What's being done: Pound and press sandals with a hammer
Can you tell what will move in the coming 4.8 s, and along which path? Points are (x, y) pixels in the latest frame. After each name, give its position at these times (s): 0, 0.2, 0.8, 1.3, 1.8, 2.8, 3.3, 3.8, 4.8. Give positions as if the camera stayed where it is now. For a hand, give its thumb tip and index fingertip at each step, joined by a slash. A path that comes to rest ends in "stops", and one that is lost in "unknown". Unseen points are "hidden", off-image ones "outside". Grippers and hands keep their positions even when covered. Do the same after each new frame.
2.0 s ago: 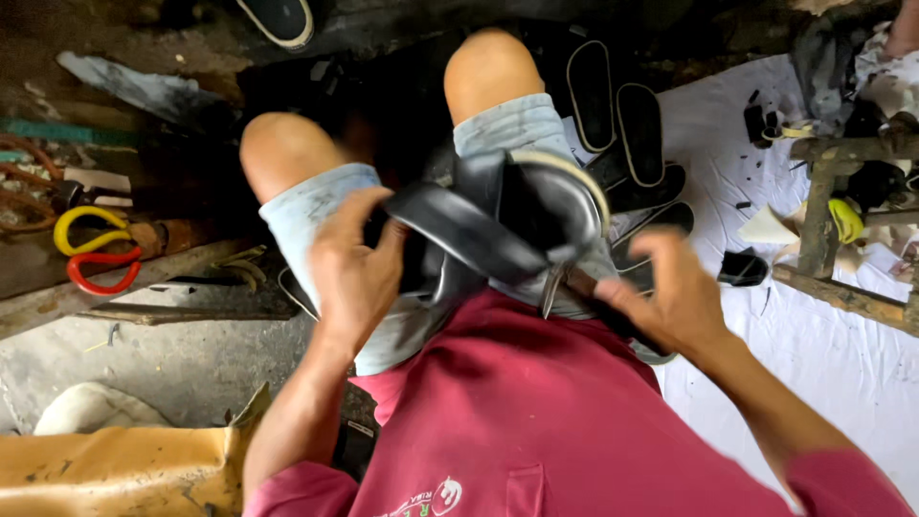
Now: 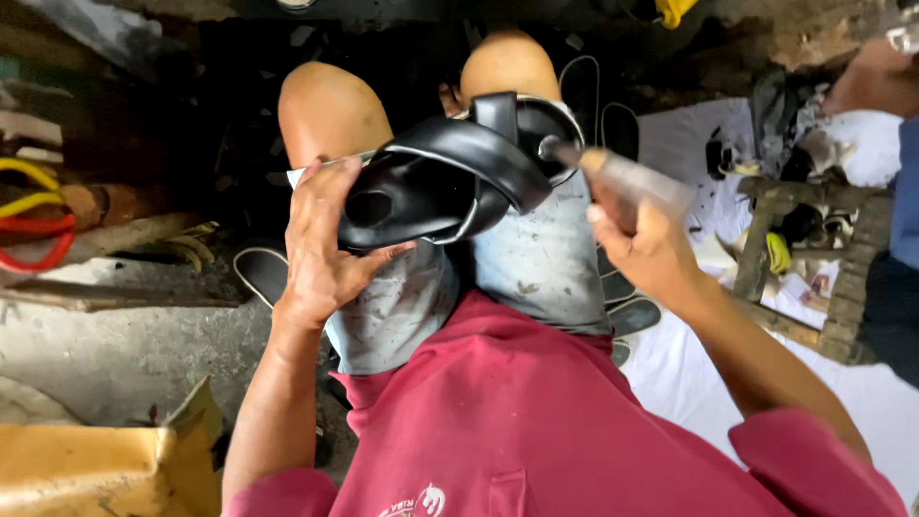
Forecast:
black cross-strap sandal: (457, 172) (459, 179) (467, 204) (493, 268) (452, 234) (468, 237) stops
cobbler's hammer with wooden handle: (617, 180) (727, 203) (672, 265) (654, 225) (671, 332) (551, 301) (548, 288) (553, 314) (534, 302)
left hand: (409, 248)/(348, 170) (415, 244)/(351, 165) (448, 166)/(438, 113) (405, 261)/(443, 232) (415, 220)/(449, 233) (441, 210)/(465, 216) (429, 220)/(440, 204) (425, 238)/(470, 241) (441, 231)/(465, 232)
right hand: (625, 215)/(647, 193) (623, 233)/(626, 227) (613, 283)/(610, 284) (610, 269)/(599, 262) (584, 334)/(604, 329) (486, 292)/(525, 300) (478, 290)/(518, 298) (485, 313)/(526, 319) (477, 316)/(517, 317)

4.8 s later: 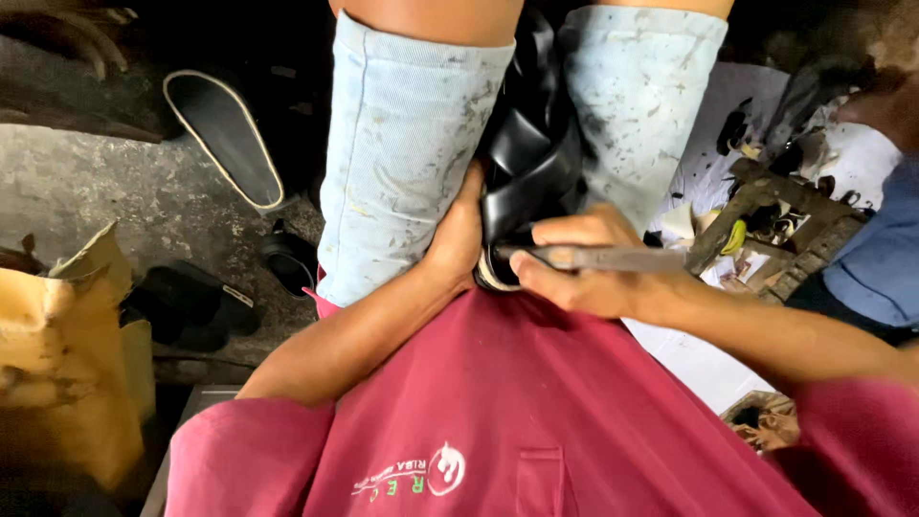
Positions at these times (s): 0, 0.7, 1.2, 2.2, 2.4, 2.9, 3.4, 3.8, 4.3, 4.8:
black cross-strap sandal: (528, 161) (548, 280) (537, 145) (539, 130) (528, 125) (536, 100) (532, 99) (527, 161) (516, 174) (516, 158)
cobbler's hammer with wooden handle: (582, 258) (683, 309) (691, 114) (651, 168) (644, 139) (677, 115) (667, 117) (688, 226) (618, 243) (597, 209)
left hand: (499, 141)/(513, 146) (510, 328)/(483, 140) outside outside outside outside outside (593, 1)/outside (542, 25)/(544, 63) (511, 7)/(526, 50)
right hand: (524, 262)/(573, 277) (592, 291)/(637, 323) (626, 59)/(674, 110) (588, 142)/(631, 154) (565, 121)/(620, 124) (592, 91)/(653, 104) (580, 124)/(639, 123) (610, 197)/(648, 211) (553, 216)/(613, 218) (539, 169)/(584, 194)

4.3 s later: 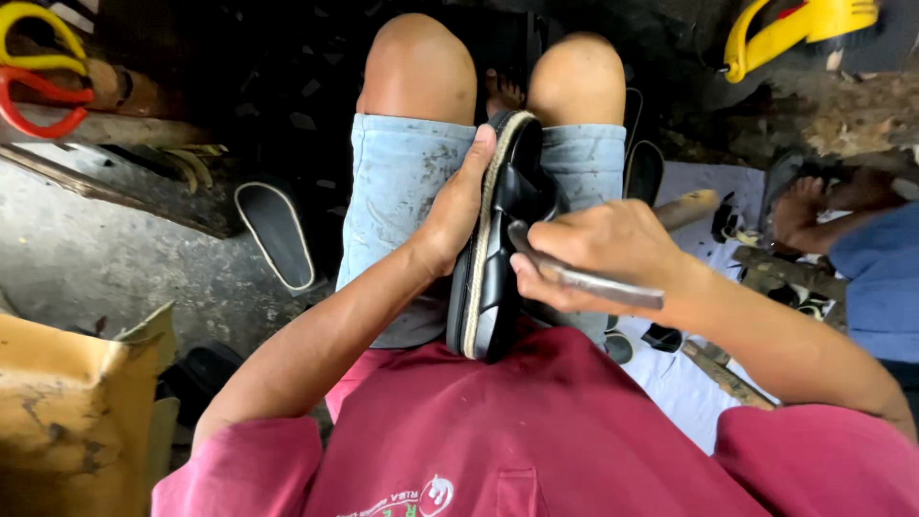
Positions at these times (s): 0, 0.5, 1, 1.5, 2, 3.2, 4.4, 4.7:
black cross-strap sandal: (498, 237) (497, 224) (507, 220) (510, 218) (517, 232) (512, 230) (502, 227) (510, 225)
cobbler's hammer with wooden handle: (574, 277) (558, 254) (560, 250) (557, 267) (585, 316) (556, 338) (606, 236) (604, 186)
left hand: (499, 128)/(517, 159) (479, 119)/(504, 152) (483, 119)/(512, 168) (498, 116)/(516, 162) (490, 198)/(524, 239) (475, 221)/(509, 239) (504, 82)/(542, 103) (513, 84)/(554, 103)
right hand: (519, 257)/(569, 258) (510, 226)/(548, 245) (504, 235)/(547, 249) (504, 253)/(546, 260) (535, 302)/(576, 317) (501, 322)/(545, 336) (565, 212)/(603, 241) (563, 144)/(604, 176)

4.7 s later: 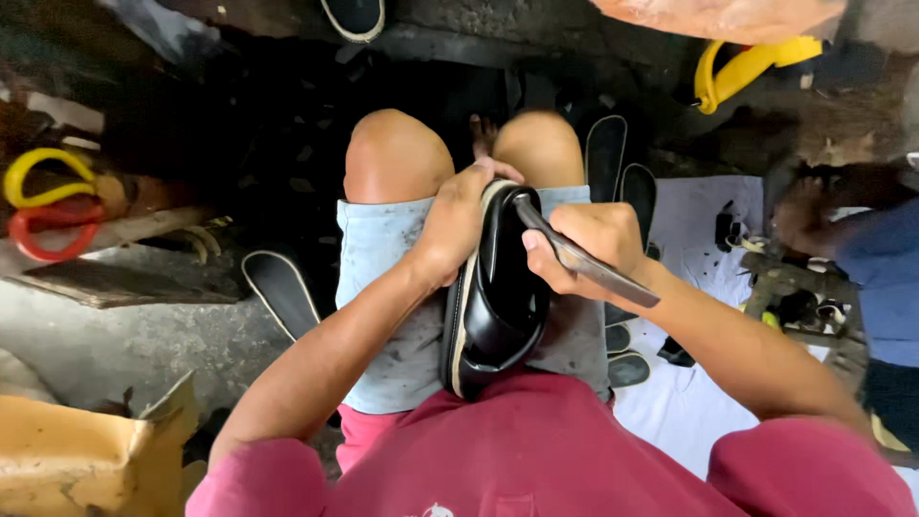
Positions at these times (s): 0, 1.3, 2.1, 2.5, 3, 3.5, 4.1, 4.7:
black cross-strap sandal: (495, 290) (495, 302) (496, 296) (499, 292) (499, 285) (505, 281) (505, 293) (493, 265)
cobbler's hammer with wooden handle: (577, 258) (563, 279) (594, 404) (567, 359) (558, 355) (549, 348) (530, 370) (562, 368)
left hand: (483, 160)/(526, 171) (465, 173)/(494, 214) (466, 225)/(503, 250) (465, 231)/(503, 266) (459, 229)/(497, 260) (455, 222)/(488, 252) (460, 226)/(498, 239) (459, 264)/(481, 255)
right hand: (533, 224)/(576, 247) (504, 278)/(552, 280) (542, 406)/(578, 389) (512, 346)/(556, 352) (498, 350)/(547, 358) (503, 319)/(542, 338) (477, 351)/(518, 356) (506, 352)/(549, 370)

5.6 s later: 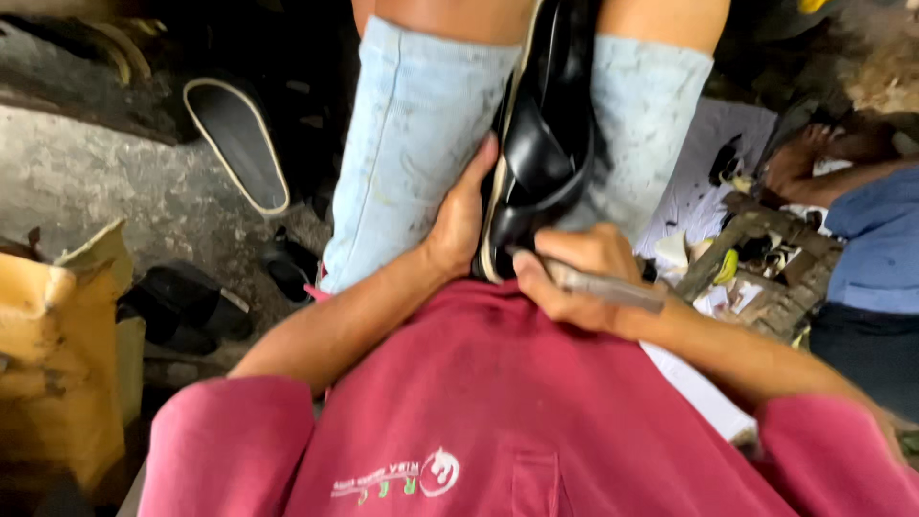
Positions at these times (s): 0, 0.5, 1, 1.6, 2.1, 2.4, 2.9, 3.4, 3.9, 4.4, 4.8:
black cross-strap sandal: (537, 144) (536, 136) (577, 200) (572, 209) (603, 230) (599, 203) (604, 163) (612, 166) (632, 146) (581, 218) (609, 182)
cobbler's hammer with wooden handle: (582, 280) (598, 298) (633, 315) (640, 234) (681, 251) (644, 235) (661, 202) (660, 223) (657, 250) (629, 299) (624, 328)
left hand: (489, 116)/(533, 136) (486, 132)/(543, 144) (649, 80)/(577, 43) (670, 91)/(683, 11) (615, 61)/(652, 112) (632, 91)/(680, 83) (626, 14)/(695, 31) (637, 28)/(684, 63) (658, 127)/(670, 122) (610, 180)/(621, 162) (588, 316)/(630, 214)
right hand: (521, 253)/(567, 278) (556, 289)/(596, 316) (604, 280)/(617, 312) (612, 196)/(644, 223) (651, 206)/(666, 237) (617, 215)/(632, 235) (625, 169)/(646, 190) (625, 191)/(646, 214) (608, 222)/(645, 231) (588, 269)/(623, 278) (580, 301)/(618, 303)

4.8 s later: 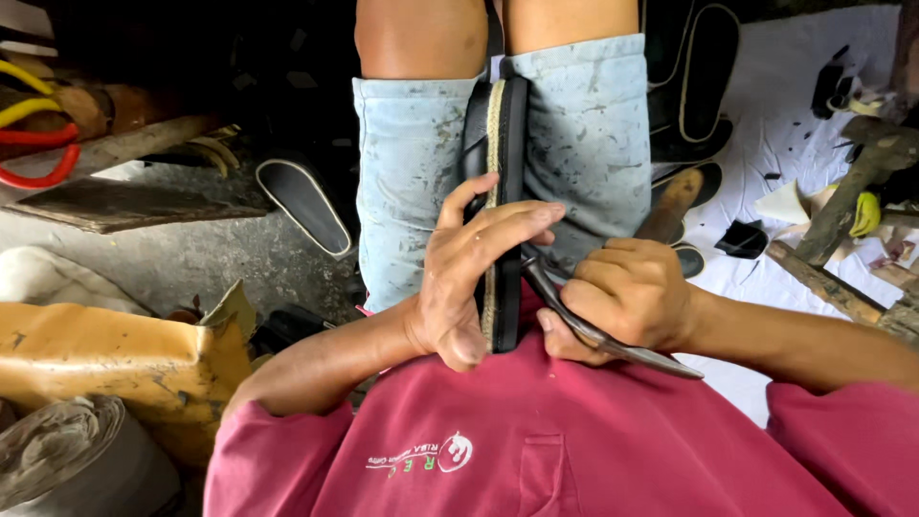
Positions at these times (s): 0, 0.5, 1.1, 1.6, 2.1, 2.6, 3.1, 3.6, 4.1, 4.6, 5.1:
black cross-strap sandal: (497, 208) (500, 186) (442, 159) (522, 206) (491, 215) (495, 206) (504, 185) (512, 248) (512, 210) (501, 184) (499, 197)
cobbler's hammer with wooden handle: (596, 335) (593, 338) (630, 350) (657, 223) (613, 140) (619, 209) (623, 208) (626, 274) (624, 308) (608, 301) (614, 333)
left hand: (475, 342)/(548, 227) (495, 314)/(557, 196) (440, 62)/(483, 108) (544, 3)/outside outside outside/(560, 23) outside (457, 36)/(527, 64) (486, 293)/(530, 194) (461, 275)/(502, 161) (451, 323)/(493, 187)
right hand: (542, 313)/(592, 309) (543, 321)/(590, 313) (577, 322)/(623, 334) (587, 194)/(631, 218) (550, 108)/(604, 136) (565, 179)/(621, 186) (570, 180)/(624, 187) (576, 253)/(624, 256) (572, 290)/(622, 290) (552, 287)/(603, 281) (560, 322)/(606, 317)

